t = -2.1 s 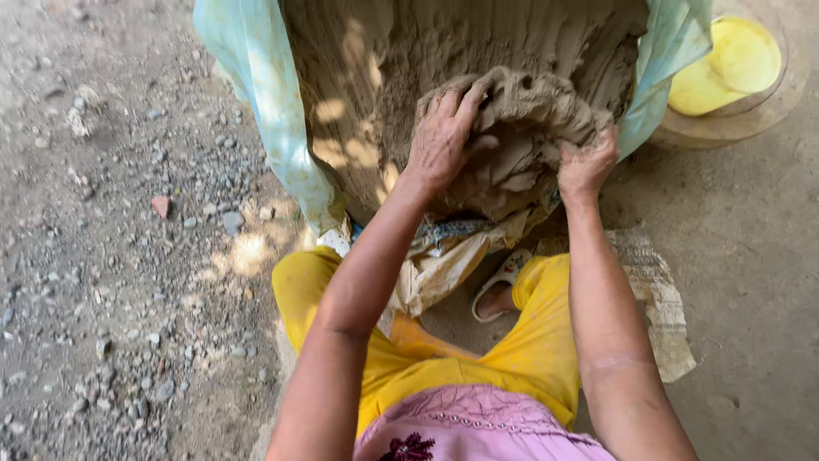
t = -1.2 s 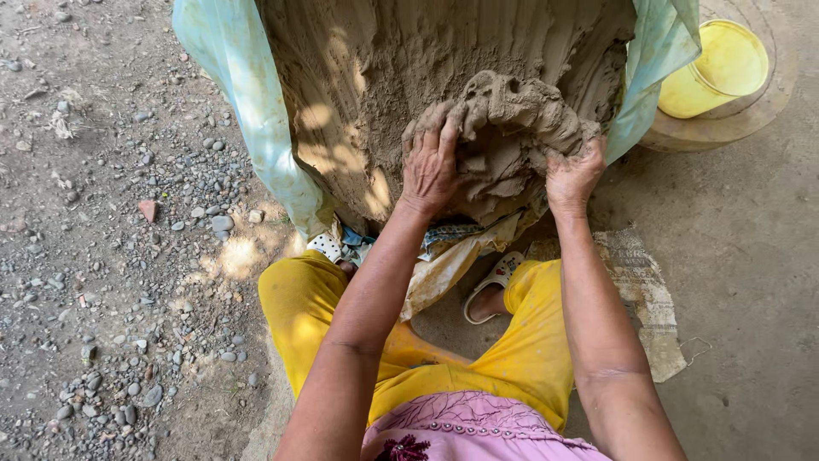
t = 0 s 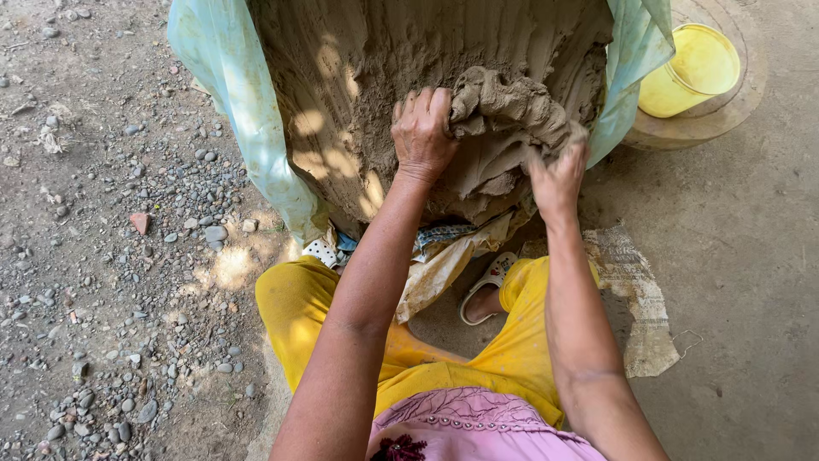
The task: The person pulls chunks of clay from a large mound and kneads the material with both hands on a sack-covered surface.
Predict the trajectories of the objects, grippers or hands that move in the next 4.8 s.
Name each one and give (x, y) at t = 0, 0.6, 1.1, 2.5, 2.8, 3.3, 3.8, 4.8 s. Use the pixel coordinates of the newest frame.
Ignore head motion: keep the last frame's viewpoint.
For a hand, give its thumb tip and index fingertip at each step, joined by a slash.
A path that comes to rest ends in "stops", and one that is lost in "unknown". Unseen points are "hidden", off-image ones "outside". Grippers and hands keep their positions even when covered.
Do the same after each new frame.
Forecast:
right hand: (539, 151)/(580, 121) (468, 201)/(497, 163) (473, 200)/(500, 154) (487, 191)/(497, 162) (488, 224)/(476, 192) (494, 199)/(577, 166) (540, 165)/(569, 142) (503, 213)/(534, 178)

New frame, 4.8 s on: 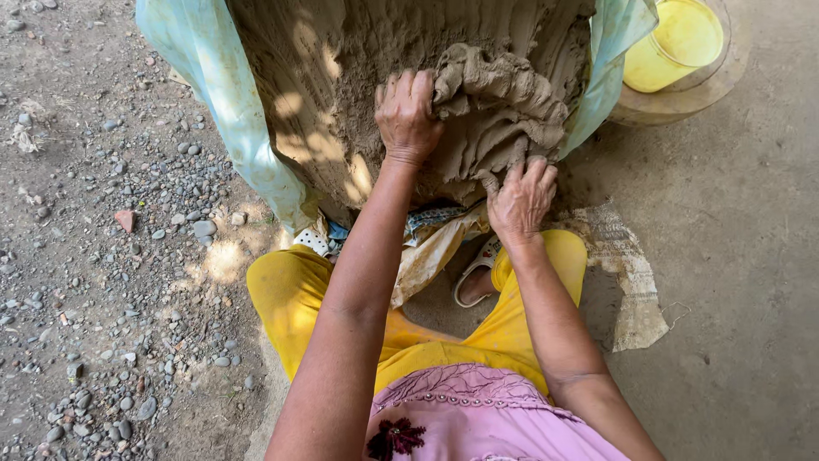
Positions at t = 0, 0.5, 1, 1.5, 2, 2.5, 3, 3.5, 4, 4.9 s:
large kneaded clay lump: (495, 109) (495, 114) (498, 113) (497, 114) (496, 107) (485, 171) (481, 113) (489, 137) (470, 127) (484, 132)
left hand: (422, 107)/(425, 73) (431, 103)/(425, 75) (424, 106)/(425, 75) (426, 103)/(424, 71) (434, 103)/(424, 70) (447, 177)/(419, 156) (485, 208)/(504, 156) (475, 186)/(446, 76) (437, 144)/(439, 80) (441, 146)/(436, 84)
right hand: (491, 193)/(521, 156) (478, 180)/(525, 148) (478, 181)/(521, 138) (507, 155)/(564, 123) (550, 116)/(564, 91) (519, 209)/(537, 208) (511, 189)/(516, 169) (497, 205)/(547, 133) (479, 127)/(486, 109) (633, 143)/(632, 142)

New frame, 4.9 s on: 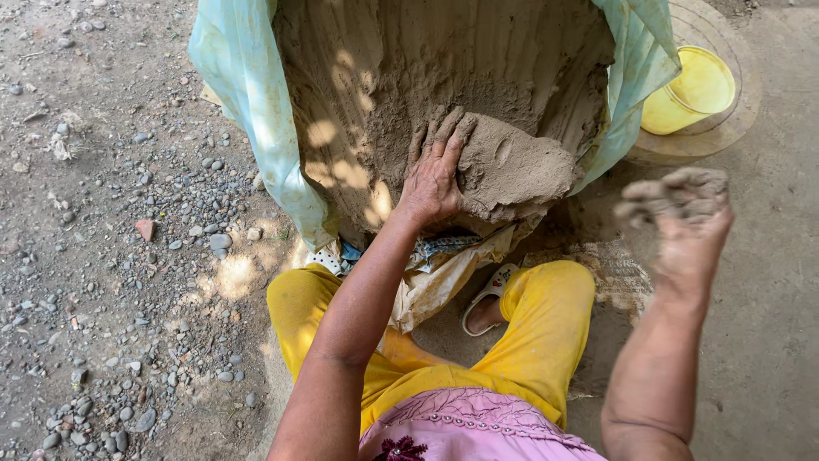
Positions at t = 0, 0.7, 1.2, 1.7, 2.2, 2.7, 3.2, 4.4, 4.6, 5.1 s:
large kneaded clay lump: (509, 166) (514, 166) (515, 167) (513, 167) (500, 163) (512, 169) (502, 205) (473, 153) (472, 142) (475, 140)
left hand: (466, 177)/(467, 120) (460, 179)/(465, 123) (463, 179)/(471, 121) (453, 183)/(470, 124) (458, 184)/(462, 125) (464, 175)/(474, 115) (480, 220)/(459, 159) (454, 165)/(438, 105) (438, 121)/(435, 105) (437, 111)/(442, 97)
right hand: (657, 189)/(657, 188) (704, 214)/(698, 196) (692, 210)/(721, 184) (608, 170)/(626, 158) (502, 197)/(501, 161) (507, 199)/(573, 139) (488, 226)/(524, 208) (494, 151)/(505, 143) (516, 129)/(512, 130) (519, 158)/(534, 147)

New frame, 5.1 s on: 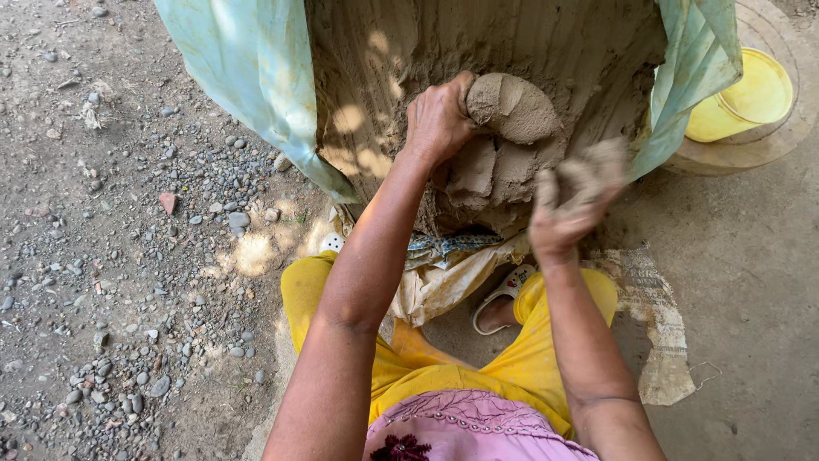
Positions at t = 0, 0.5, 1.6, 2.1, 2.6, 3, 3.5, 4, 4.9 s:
large kneaded clay lump: (504, 138) (508, 132) (508, 130) (507, 139) (505, 139) (506, 166) (504, 144) (500, 173) (506, 156)
left hand: (466, 106)/(473, 91) (482, 111)/(475, 90) (480, 112)/(474, 88) (487, 111)/(473, 96) (491, 123)/(473, 97) (471, 211)/(466, 140) (485, 145)/(460, 105) (435, 177)/(463, 149) (445, 149)/(458, 125)
right hand: (551, 161)/(570, 152) (496, 176)/(491, 171) (496, 167)/(488, 159) (663, 257)/(657, 248) (742, 265)/(778, 276) (698, 279)/(709, 270) (707, 296)/(721, 285) (690, 301)/(707, 291) (502, 192)/(575, 139)

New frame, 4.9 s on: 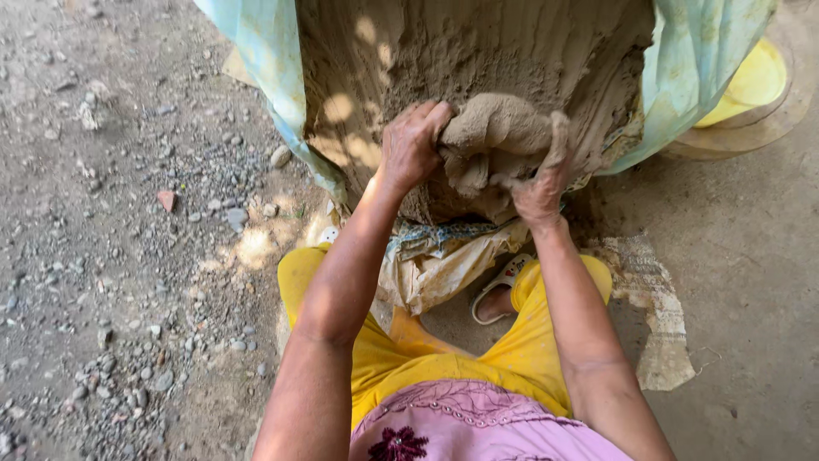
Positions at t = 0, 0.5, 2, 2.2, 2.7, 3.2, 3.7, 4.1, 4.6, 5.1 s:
large kneaded clay lump: (494, 141) (499, 132) (491, 150) (478, 206) (645, 298) hidden hidden hidden hidden hidden
beige sack cloth: (433, 271) (433, 271) (433, 271) (433, 271) (433, 271) (433, 271) (433, 271) (433, 271) (433, 271) (460, 273)
left hand: (434, 137)/(445, 112) (426, 133)/(442, 118) (441, 149)/(450, 121) (458, 223)/(452, 184) (468, 175)/(449, 122) (448, 209)/(450, 150) (460, 209)/(456, 147) (441, 211)/(451, 154) (409, 215)/(409, 190) (429, 332)/(437, 295)
right hand: (491, 177)/(560, 120) (536, 135)/(551, 112) (492, 161)/(529, 57) (467, 254)/(478, 191) (691, 373)/(698, 327) (776, 445)/(816, 451) (540, 425)/(548, 411) (651, 377)/(668, 377) (550, 219)/(557, 194) (460, 340)/(446, 316)

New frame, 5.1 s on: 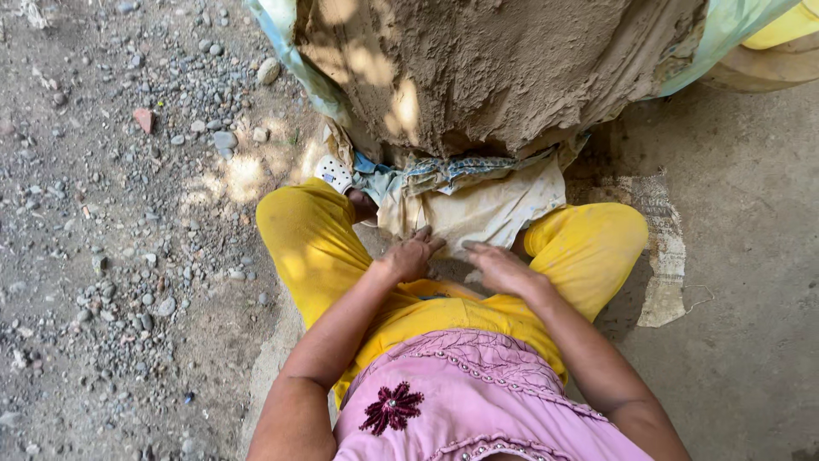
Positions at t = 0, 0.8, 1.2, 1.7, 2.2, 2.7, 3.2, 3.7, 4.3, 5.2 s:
scraped clay chunk: hidden hidden (600, 52) (573, 93) (545, 145) (495, 206) (580, 4) outside stops
left hand: (438, 272)/(448, 234) (636, 5)/outside (616, 34)/(607, 5) (589, 99)/(579, 53) (563, 145)/(554, 108) (505, 186)/(506, 174) (525, 69)/(588, 42) outside (446, 42)/outside (429, 43)/outside
right hand: (470, 282)/(456, 257) (621, 1)/outside (603, 58)/(645, 26) (558, 88)/(582, 66) (528, 152)/(549, 124) (498, 217)/(510, 189) (584, 47)/(594, 5) (703, 20)/(657, 1) (581, 127)/(679, 62) (655, 80)/(655, 72)

